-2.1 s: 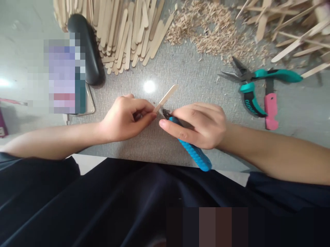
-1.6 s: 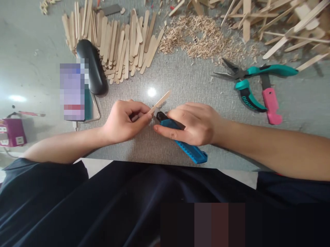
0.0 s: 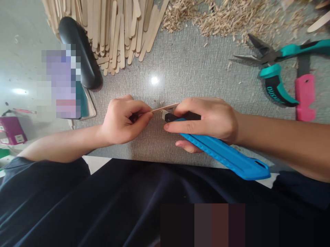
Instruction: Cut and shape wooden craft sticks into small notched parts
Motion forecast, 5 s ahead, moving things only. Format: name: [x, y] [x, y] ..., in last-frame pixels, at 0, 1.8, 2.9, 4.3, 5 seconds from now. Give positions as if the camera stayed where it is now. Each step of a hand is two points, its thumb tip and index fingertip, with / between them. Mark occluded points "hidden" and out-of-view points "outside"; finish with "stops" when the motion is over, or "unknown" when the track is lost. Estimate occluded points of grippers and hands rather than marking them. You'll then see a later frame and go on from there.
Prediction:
blue utility knife: [216, 148] [237, 123] [235, 113] stops
slotted wooden craft stick: [160, 109] [159, 105] [158, 100] [159, 99] [160, 97]
left hand: [149, 114]/[148, 121] [149, 107]/[147, 116] [153, 104]/[148, 112] [153, 105]/[148, 111] [153, 104]/[149, 110]
right hand: [174, 140]/[163, 129] [178, 132]/[180, 114] [193, 126]/[193, 101] [195, 123]/[194, 102] [196, 121]/[193, 96]

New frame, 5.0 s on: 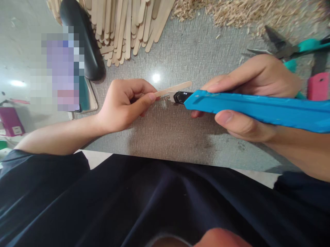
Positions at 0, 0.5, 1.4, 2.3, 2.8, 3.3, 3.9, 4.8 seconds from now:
blue utility knife: [252, 108] [252, 107] [253, 107] [252, 104] [252, 103] [249, 95] [249, 88] [248, 80]
slotted wooden craft stick: [166, 91] [165, 90] [164, 90] [164, 89] [164, 89] [163, 94] [163, 100] [164, 107]
left hand: [159, 98]/[154, 105] [155, 97]/[155, 105] [157, 97]/[152, 104] [157, 97]/[153, 104] [158, 96]/[152, 104] [158, 99]/[151, 110] [156, 104]/[150, 113] [157, 107]/[154, 116]
right hand: [204, 117]/[204, 90] [206, 118]/[209, 87] [202, 116]/[206, 89] [202, 109]/[210, 83] [201, 114]/[210, 82] [196, 97]/[197, 90] [224, 101]/[193, 90] [207, 86]/[198, 105]

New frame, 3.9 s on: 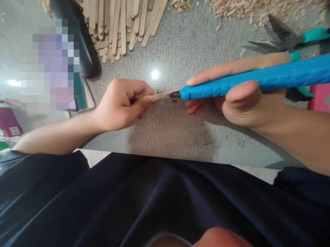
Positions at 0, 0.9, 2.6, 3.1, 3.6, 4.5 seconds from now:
blue utility knife: [250, 80] [249, 72] [233, 88] [232, 79] [229, 74] [231, 75]
slotted wooden craft stick: [160, 97] [162, 104] [161, 103] [163, 103] [163, 95] [160, 95]
left hand: [154, 101]/[148, 110] [155, 104]/[152, 113] [154, 102]/[154, 113] [155, 102]/[156, 111] [160, 89]/[155, 101] [159, 95]/[156, 101]
right hand: [223, 95]/[191, 85] [206, 80]/[196, 101] [201, 102]/[214, 103] [226, 80]/[214, 100] [230, 65]/[203, 89] [215, 73]/[211, 98]

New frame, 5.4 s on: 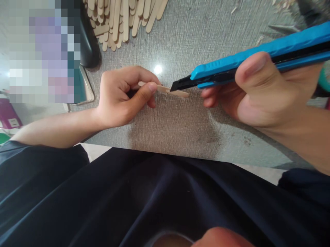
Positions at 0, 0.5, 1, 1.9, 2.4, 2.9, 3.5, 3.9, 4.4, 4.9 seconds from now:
blue utility knife: [253, 60] [257, 56] [259, 55] [263, 54] [283, 61] [303, 68] [203, 68] [203, 65] stops
teal and black pliers: hidden hidden hidden hidden hidden hidden hidden hidden outside [312, 110]
slotted wooden craft stick: [163, 90] [164, 86] [162, 84] [159, 87] [162, 85] [161, 78] [160, 107] [178, 122] [178, 44] [193, 88]
left hand: [165, 84]/[158, 93] [163, 82]/[159, 91] [156, 78]/[158, 86] [156, 80]/[155, 85] [153, 85]/[155, 86] [155, 85]/[150, 84] [149, 107]/[153, 115] [164, 122]/[171, 132] [171, 55]/[168, 49] [190, 100]/[170, 89]
right hand: [235, 59]/[224, 88] [274, 43]/[226, 81] [242, 57]/[220, 85] [265, 53]/[228, 81] unknown

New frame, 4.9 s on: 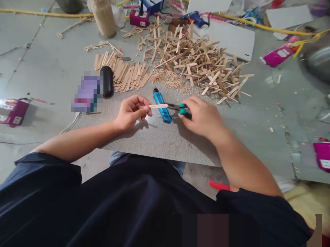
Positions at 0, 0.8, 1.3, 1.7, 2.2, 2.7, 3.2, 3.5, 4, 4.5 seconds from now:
teal and black pliers: [183, 110] [181, 115] [180, 119] [179, 122] [180, 125] [182, 126] [186, 113] [183, 118] [181, 125] [182, 126]
slotted wooden craft stick: [155, 106] [157, 115] [157, 121] [158, 122] [156, 120] [156, 122] [160, 110] [162, 115] [162, 125] [160, 123]
left hand: [153, 109]/[147, 108] [157, 115]/[151, 115] [159, 123]/[151, 123] [156, 124]/[150, 121] [153, 122]/[148, 120] [163, 119]/[148, 128] [162, 116]/[153, 127] [163, 121]/[156, 127] [154, 121]/[153, 126] [153, 121]/[151, 127]
right hand: [181, 114]/[180, 107] [179, 120]/[174, 112] [176, 122]/[172, 112] [179, 127]/[169, 122] [180, 129]/[174, 128] [181, 131]/[176, 130] [186, 119]/[181, 114] [182, 122]/[175, 119] [178, 129]/[170, 127] [182, 131]/[174, 130]

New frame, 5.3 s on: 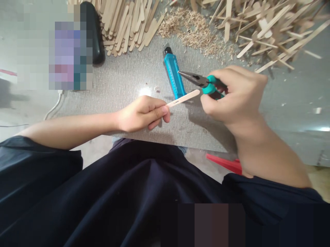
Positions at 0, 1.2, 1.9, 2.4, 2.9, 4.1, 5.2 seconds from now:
teal and black pliers: [207, 84] [192, 91] [206, 76] [208, 74] [202, 76] [211, 105] [185, 131]
slotted wooden craft stick: [177, 102] [129, 85] [135, 87] hidden hidden [181, 87] [177, 100]
wooden craft stick: hidden hidden hidden hidden hidden [191, 97] [178, 115]
left hand: [183, 112]/[165, 124] [172, 116]/[157, 120] [118, 79]/[125, 84] [128, 50]/[123, 51] [120, 47]/[119, 52] [168, 100]/[166, 103] [163, 104]/[161, 101]
right hand: [206, 94]/[204, 91] [186, 101]/[188, 92] [195, 87]/[199, 76] [197, 84]/[201, 73] [192, 85]/[196, 77] [184, 105]/[187, 103] [179, 118]/[175, 118]

